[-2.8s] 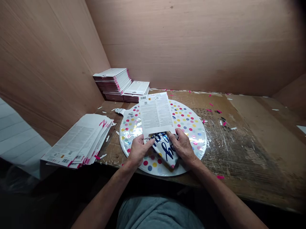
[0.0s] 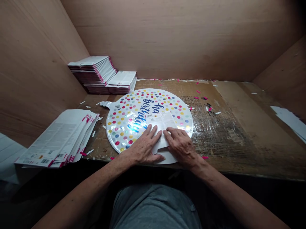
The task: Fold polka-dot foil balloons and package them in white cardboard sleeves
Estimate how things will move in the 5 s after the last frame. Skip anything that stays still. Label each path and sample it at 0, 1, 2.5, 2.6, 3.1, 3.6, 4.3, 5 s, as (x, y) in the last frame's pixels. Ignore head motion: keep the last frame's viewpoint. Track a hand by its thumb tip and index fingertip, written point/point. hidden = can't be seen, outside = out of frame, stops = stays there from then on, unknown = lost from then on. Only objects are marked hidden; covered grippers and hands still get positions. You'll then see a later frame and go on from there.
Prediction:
white cardboard sleeve: (163, 134) (167, 139) (156, 127) (154, 125) (143, 112) (117, 78) (120, 78) (120, 78)
polka-dot foil birthday balloon: (149, 116) (149, 116) (149, 116) (149, 116) (149, 116) (149, 116) (149, 116) (138, 115)
left hand: (163, 160)/(161, 133) (162, 147)/(165, 139) (157, 138)/(157, 138) (156, 136)/(156, 136) (135, 123)/(137, 126) (111, 80)/(110, 85) (136, 86)/(134, 82) unknown
right hand: (168, 139)/(164, 133) (166, 153)/(170, 154) (162, 145)/(160, 141) (159, 143)/(158, 139) (139, 128)/(145, 132) (153, 135)/(147, 129) (175, 102)/(182, 104) (109, 119)/(112, 120)

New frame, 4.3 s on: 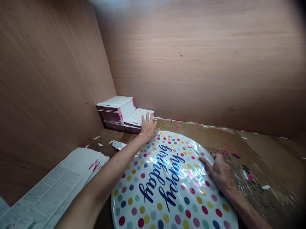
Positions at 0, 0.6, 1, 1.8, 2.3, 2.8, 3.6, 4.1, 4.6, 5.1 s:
polka-dot foil birthday balloon: (165, 178) (177, 186) (177, 185) (181, 185) (181, 190) (189, 199) (206, 206) outside (206, 171) (190, 157)
right hand: (202, 155)/(210, 157) (121, 167)/(124, 168) (126, 163)/(127, 162) (137, 165)/(138, 169) (195, 169)/(199, 173) (181, 158)/(185, 165) (201, 183)/(198, 169) outside (204, 155)/(208, 160) (219, 165)/(219, 166)

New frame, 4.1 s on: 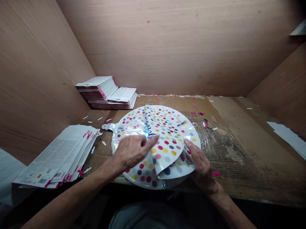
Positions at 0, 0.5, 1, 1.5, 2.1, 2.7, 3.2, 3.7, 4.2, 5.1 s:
polka-dot foil birthday balloon: (170, 140) (167, 120) (164, 119) (166, 120) (181, 125) (145, 150) (136, 141) (142, 134) (144, 133) (141, 152)
left hand: (160, 135)/(151, 150) (148, 129)/(149, 135) (147, 125)/(145, 121) (156, 124)/(151, 117) (162, 138)/(160, 120) (130, 159)/(137, 153) (129, 149)/(126, 137) (128, 143)/(136, 137) (132, 135)/(132, 131) (133, 136)/(133, 132)
right hand: (184, 157)/(186, 144) (168, 112)/(171, 115) (185, 121)/(187, 123) (176, 128)/(170, 125) (180, 139)/(178, 136) (160, 158)/(150, 153) (145, 136)/(155, 140) (138, 151)/(135, 150) (151, 128)/(155, 133) (137, 142)/(142, 142)

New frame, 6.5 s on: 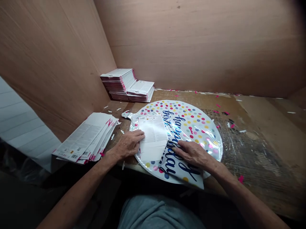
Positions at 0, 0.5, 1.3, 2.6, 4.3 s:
polka-dot foil birthday balloon: (182, 165) (176, 165) (171, 154) (174, 150) hidden
white cardboard sleeve: (153, 135) (155, 131) (158, 121) (169, 118) (168, 128)
left hand: (139, 142)/(148, 140) (155, 150)/(151, 146) (152, 138)/(153, 139) (161, 137)/(161, 138) (154, 130)/(179, 135)
right hand: (176, 149)/(181, 153) (168, 149)/(173, 153) (171, 136)/(175, 141) (180, 139)/(182, 144) (167, 156)/(165, 146)

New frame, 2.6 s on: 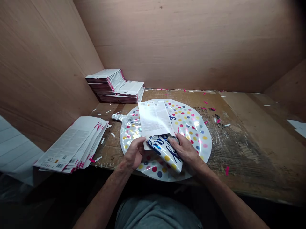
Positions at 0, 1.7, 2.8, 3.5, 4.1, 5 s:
white cardboard sleeve: (155, 119) (156, 129) (172, 152) (171, 149) (168, 146) (154, 127)
left hand: (150, 138)/(151, 139) (143, 132)/(168, 135) (172, 151)/(175, 142) (173, 152)/(175, 149) (164, 164)/(162, 167) (152, 138)/(151, 137)
right hand: (169, 138)/(172, 143) (157, 157)/(155, 147) (177, 168)/(174, 165) (187, 192)/(185, 174) (177, 162)/(180, 165) (154, 145)/(156, 144)

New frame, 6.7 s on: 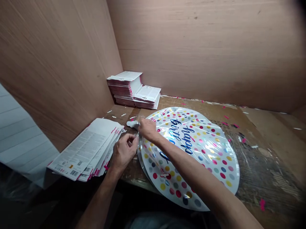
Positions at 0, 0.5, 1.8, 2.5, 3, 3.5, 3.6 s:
polka-dot foil birthday balloon: (184, 146) (189, 153) (204, 154) (205, 133) (202, 132) (195, 128) (194, 127)
left hand: (138, 138)/(137, 140) (158, 124)/(156, 123) (200, 180)/(192, 193) (177, 124)/(183, 130) (184, 141)/(184, 138) unknown
right hand: (139, 128)/(139, 128) (184, 125)/(188, 129) (192, 116)/(186, 114) (211, 135)/(212, 139) (218, 135)/(211, 125) (219, 133)/(223, 142) (215, 130)/(220, 140)

